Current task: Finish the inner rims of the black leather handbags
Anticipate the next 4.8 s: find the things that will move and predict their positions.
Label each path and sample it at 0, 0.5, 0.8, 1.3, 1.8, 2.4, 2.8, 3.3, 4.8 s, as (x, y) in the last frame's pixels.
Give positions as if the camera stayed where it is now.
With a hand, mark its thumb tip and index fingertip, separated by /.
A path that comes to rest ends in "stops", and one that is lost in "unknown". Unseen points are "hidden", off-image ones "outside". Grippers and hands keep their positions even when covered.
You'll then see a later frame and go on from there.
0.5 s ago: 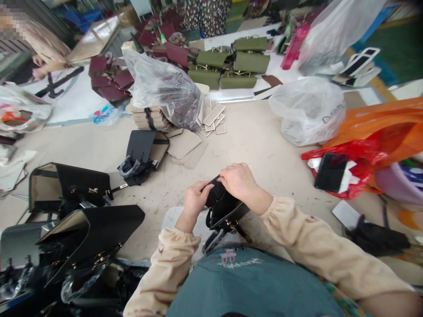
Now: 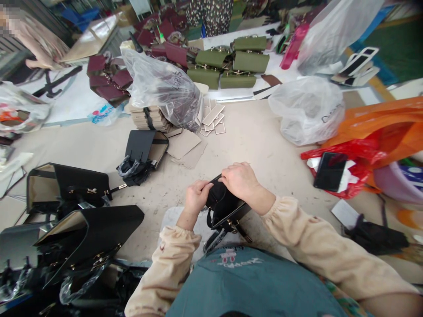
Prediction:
black leather handbag: (224, 204) (227, 200) (227, 200) (227, 200) (228, 203) (230, 199) (231, 200) stops
left hand: (211, 184)/(213, 185) (211, 184)/(212, 187) (211, 184)/(212, 188) (212, 184)/(212, 188) (221, 186)/(218, 188) (221, 179)/(219, 186) (222, 180)/(219, 187) (223, 180)/(224, 182) (231, 174)/(231, 174)
right hand: (222, 178)/(226, 180) (227, 174)/(231, 176) (227, 173)/(231, 175) (227, 173)/(231, 175) (229, 174)/(232, 174) (239, 169)/(235, 162) (237, 169)/(237, 168) (238, 169)/(237, 169) (245, 166)/(241, 152)

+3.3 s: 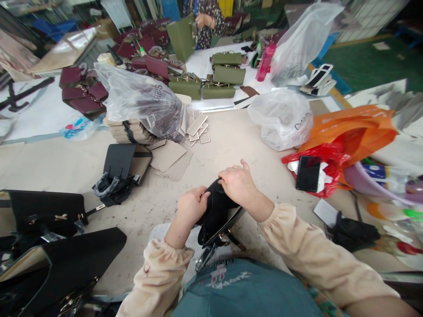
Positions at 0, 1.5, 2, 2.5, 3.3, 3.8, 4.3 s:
black leather handbag: (217, 214) (219, 213) (219, 213) (221, 213) (216, 214) (213, 221) (218, 252)
left hand: (208, 193)/(209, 194) (215, 186)/(216, 185) (218, 185)/(218, 188) (222, 179)/(218, 184) (199, 177)/(197, 184) (185, 215)/(183, 218) (192, 279)/(194, 288)
right hand: (221, 180)/(221, 181) (228, 177)/(223, 164) (228, 177)/(224, 163) (230, 176)/(226, 160) (230, 252)/(222, 223) (237, 247)/(229, 226) (248, 225)/(240, 207)

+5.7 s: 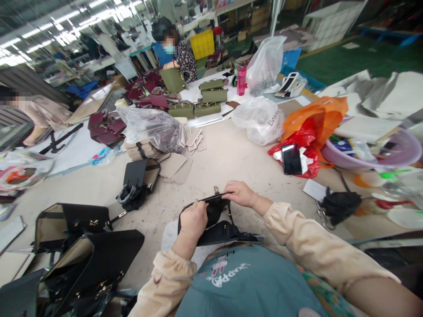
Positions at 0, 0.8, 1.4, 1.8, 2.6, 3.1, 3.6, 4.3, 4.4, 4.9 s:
black leather handbag: (213, 220) (210, 217) (209, 215) (208, 214) (207, 213) (207, 212) (207, 212) stops
left hand: (206, 205)/(204, 208) (204, 199)/(204, 203) (203, 196)/(205, 199) (202, 194)/(204, 198) (203, 193)/(204, 196) (203, 192)/(204, 196) (209, 194)/(208, 194) (212, 197)/(214, 198) (212, 197)/(214, 199) (209, 197)/(211, 199)
right hand: (222, 197)/(222, 197) (216, 196)/(216, 193) (215, 191)/(218, 194) (214, 195)/(215, 192) (214, 192)/(216, 193) (215, 190)/(214, 189) (219, 188)/(212, 182) (220, 188)/(214, 183) (220, 188)/(214, 184) (218, 189)/(211, 192)

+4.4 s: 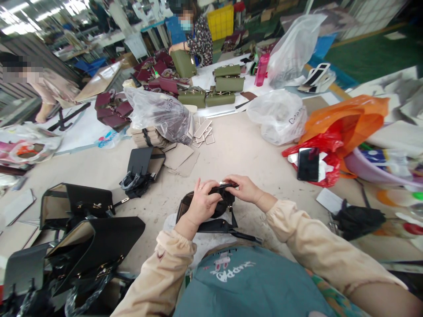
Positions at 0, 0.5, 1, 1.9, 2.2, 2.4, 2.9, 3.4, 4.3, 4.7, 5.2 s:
black leather handbag: (213, 216) (213, 217) (212, 217) (213, 217) (212, 216) (213, 214) (213, 210) (213, 200) (216, 193) stops
left hand: (220, 198)/(222, 200) (216, 198)/(218, 199) (218, 200)/(214, 197) (220, 201)/(222, 203) (216, 197)/(218, 198) (214, 194)/(217, 196) (214, 188)/(216, 191) (217, 175)/(216, 178) (222, 171)/(221, 173) stops
right hand: (228, 189)/(223, 184) (226, 190)/(219, 192) (227, 193)/(224, 196) (226, 193)/(220, 190) (224, 192)/(219, 189) (223, 190)/(219, 189) (224, 189)/(221, 186) (225, 179)/(223, 177) (227, 175)/(227, 174) (228, 173)/(229, 175) (229, 173)/(230, 176)

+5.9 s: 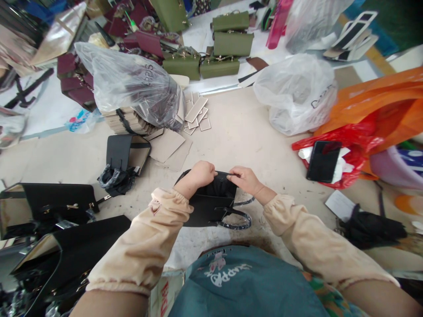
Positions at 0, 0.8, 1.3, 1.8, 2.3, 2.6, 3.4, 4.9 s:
left hand: (216, 173)/(212, 177) (218, 175)/(214, 178) (218, 176)/(214, 179) (218, 177)/(214, 179) (218, 176)/(215, 180) (217, 176)/(214, 180) (214, 175)/(210, 178) (205, 175)/(199, 177)
right hand: (229, 177)/(230, 181) (225, 178)/(227, 182) (226, 180)/(228, 183) (227, 180)/(227, 182) (227, 180)/(230, 184) (227, 179)/(228, 184) (217, 178)/(216, 178) (215, 177)/(219, 182)

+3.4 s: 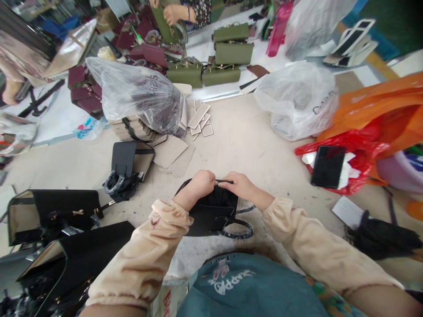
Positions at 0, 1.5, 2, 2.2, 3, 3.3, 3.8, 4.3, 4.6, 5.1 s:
black leather handbag: (211, 210) (209, 209) (209, 209) (210, 209) (206, 207) (207, 207) (207, 209) (203, 208) (204, 208) (206, 213)
left hand: (217, 182)/(214, 185) (208, 182)/(202, 183) (208, 182)/(202, 183) (207, 182)/(201, 184) (201, 182)/(194, 183) (201, 182)/(194, 182) (201, 183)/(194, 183) (194, 185)/(187, 190) stops
right hand: (220, 185)/(219, 184) (219, 184)/(223, 189) (215, 186)/(220, 189) (211, 184)/(217, 187) (212, 183)/(219, 187) (211, 183)/(218, 187) (205, 185)/(212, 187) (203, 183)/(209, 186) (204, 184)/(211, 187) (206, 188)/(210, 191)

